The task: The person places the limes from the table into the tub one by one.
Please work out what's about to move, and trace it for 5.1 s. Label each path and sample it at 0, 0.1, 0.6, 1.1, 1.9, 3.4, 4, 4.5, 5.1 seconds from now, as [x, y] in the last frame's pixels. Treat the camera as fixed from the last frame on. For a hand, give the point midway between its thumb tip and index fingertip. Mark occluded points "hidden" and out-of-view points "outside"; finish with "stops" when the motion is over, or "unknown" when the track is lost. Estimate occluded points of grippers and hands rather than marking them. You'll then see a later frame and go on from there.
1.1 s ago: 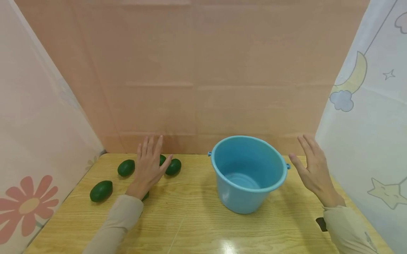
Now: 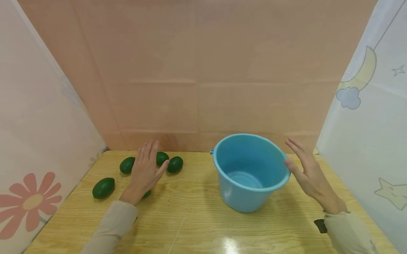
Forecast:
left hand: [164, 152] [163, 153] [161, 155] [159, 157] [154, 159] [149, 171] [148, 178] [147, 183] [149, 189]
right hand: [291, 151] [289, 152] [285, 157] [284, 162] stops

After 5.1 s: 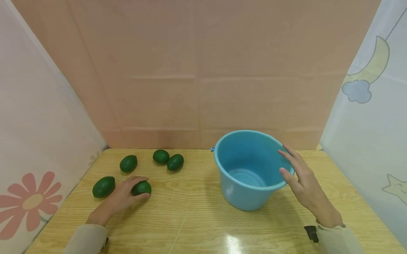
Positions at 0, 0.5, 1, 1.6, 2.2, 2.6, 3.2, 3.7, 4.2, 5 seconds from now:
green lime: [141, 188] [141, 189] [147, 182] [153, 175] [160, 171] [164, 168] [171, 164] [179, 162] [186, 159] [198, 154]
left hand: [150, 188] [148, 189] [154, 183] [160, 177] [166, 172] [170, 170] [178, 167] [186, 164] [193, 161] [205, 155]

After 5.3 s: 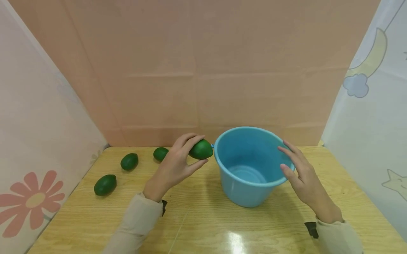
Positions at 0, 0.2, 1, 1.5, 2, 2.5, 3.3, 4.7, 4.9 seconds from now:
green lime: [200, 149] [204, 147] [222, 147] [229, 147] [234, 147] [237, 150] [238, 154] [246, 171] [246, 171]
left hand: [208, 151] [212, 149] [230, 148] [238, 150] [244, 150] [248, 154] [248, 158] [246, 152] [242, 149]

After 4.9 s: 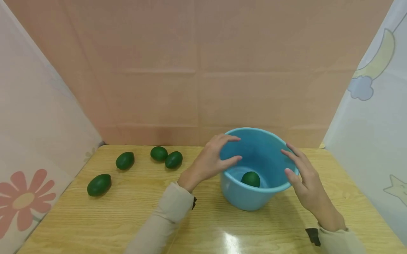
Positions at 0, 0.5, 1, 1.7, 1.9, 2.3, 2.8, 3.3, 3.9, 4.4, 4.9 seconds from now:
left hand: [244, 151] [227, 144] [218, 141] [201, 141] [198, 141] [192, 145] [187, 148] [184, 153] [181, 158] [182, 161] [182, 162]

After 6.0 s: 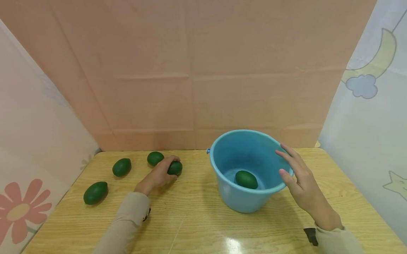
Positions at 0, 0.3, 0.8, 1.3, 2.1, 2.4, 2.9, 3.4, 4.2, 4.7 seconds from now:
green lime: [174, 168] [176, 163] [178, 158] [182, 154] [191, 146] [195, 145] [207, 146] [220, 149] [228, 152] [231, 156]
left hand: [180, 169] [182, 163] [185, 157] [190, 154] [199, 147] [204, 146] [216, 148] [230, 151] [238, 155] [241, 158]

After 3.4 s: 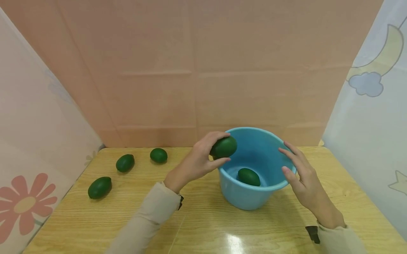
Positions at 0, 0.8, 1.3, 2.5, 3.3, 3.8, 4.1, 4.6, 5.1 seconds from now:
green lime: [223, 147] [231, 150] [234, 154] [236, 158] [233, 175] stops
left hand: [233, 150] [242, 153] [244, 157] [244, 159] [245, 155] [235, 150] [227, 147] [214, 142] [200, 141]

